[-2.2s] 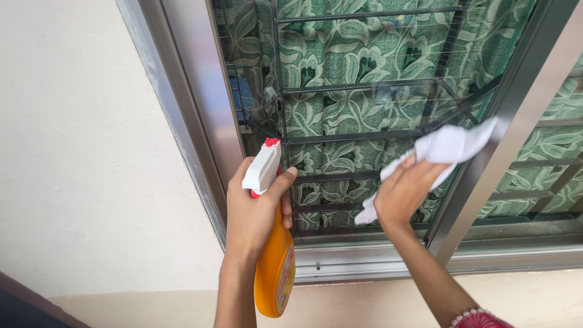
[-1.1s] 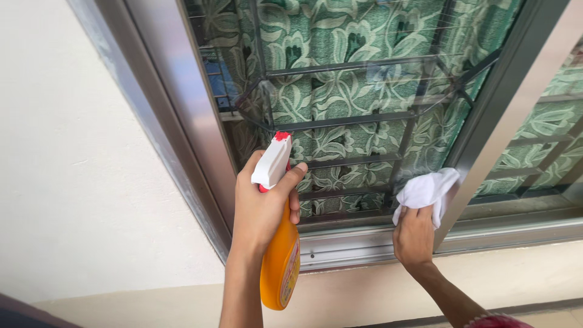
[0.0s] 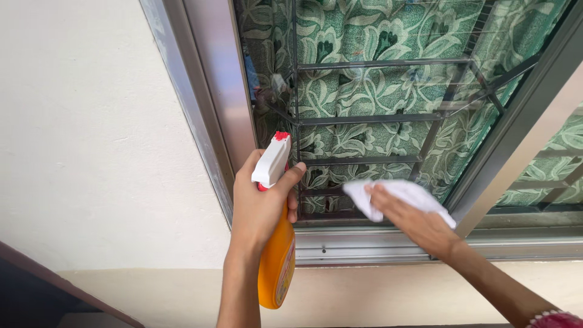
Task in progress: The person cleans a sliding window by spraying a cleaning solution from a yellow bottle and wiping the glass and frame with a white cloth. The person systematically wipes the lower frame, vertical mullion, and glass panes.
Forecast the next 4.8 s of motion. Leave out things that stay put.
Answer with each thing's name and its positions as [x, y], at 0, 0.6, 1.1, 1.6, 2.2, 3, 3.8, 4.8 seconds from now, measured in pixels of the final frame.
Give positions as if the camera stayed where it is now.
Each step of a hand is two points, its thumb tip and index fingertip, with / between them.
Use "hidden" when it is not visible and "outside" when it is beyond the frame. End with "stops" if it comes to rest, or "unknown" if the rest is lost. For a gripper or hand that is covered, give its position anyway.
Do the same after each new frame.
yellow spray bottle: [277, 228] [267, 225] [263, 226] [263, 229] [256, 232] [250, 230] [247, 229] [260, 222]
white cloth: [401, 200] [364, 198] [366, 115] [340, 213] [325, 108] [327, 145] [328, 210] [320, 220]
left hand: [302, 167]/[290, 165] [291, 163]/[278, 164] [282, 163]/[271, 160] [281, 165]/[267, 169] [275, 166]/[263, 168] [269, 161]/[257, 165] [263, 162]/[251, 167] [276, 168]/[266, 172]
right hand: [420, 205]/[367, 191] [370, 217]/[329, 191] [363, 137]/[327, 108] [342, 227]/[302, 210] [331, 137]/[285, 107] [338, 170]/[287, 139] [333, 225]/[293, 203] [322, 232]/[284, 211]

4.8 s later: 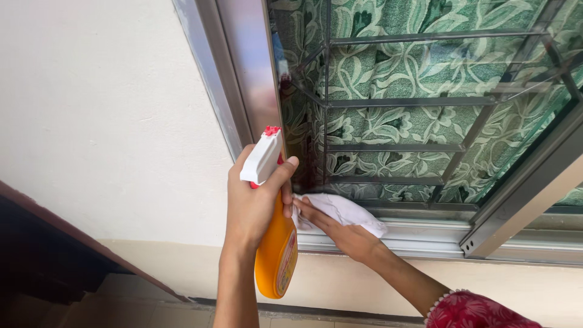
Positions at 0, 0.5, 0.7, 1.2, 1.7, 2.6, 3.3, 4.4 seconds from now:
yellow spray bottle: [275, 219] [276, 219] [282, 224] [283, 225] [293, 227] [313, 232] [316, 232] [321, 230]
white cloth: [339, 213] [345, 144] [360, 122] [372, 199] [376, 179] [411, 177] [522, 104] [516, 178]
left hand: [294, 161]/[283, 165] [295, 158]/[282, 163] [305, 164]/[294, 161] [305, 162]/[294, 158] [319, 162]/[308, 161] [350, 165]/[337, 165] [351, 166]/[338, 165] [355, 166]/[341, 166]
right hand: [341, 226]/[301, 201] [342, 167]/[303, 138] [343, 148]/[326, 114] [379, 218]/[331, 197] [380, 205]/[343, 181] [390, 190]/[404, 163] [471, 110]/[499, 91] [474, 184]/[514, 164]

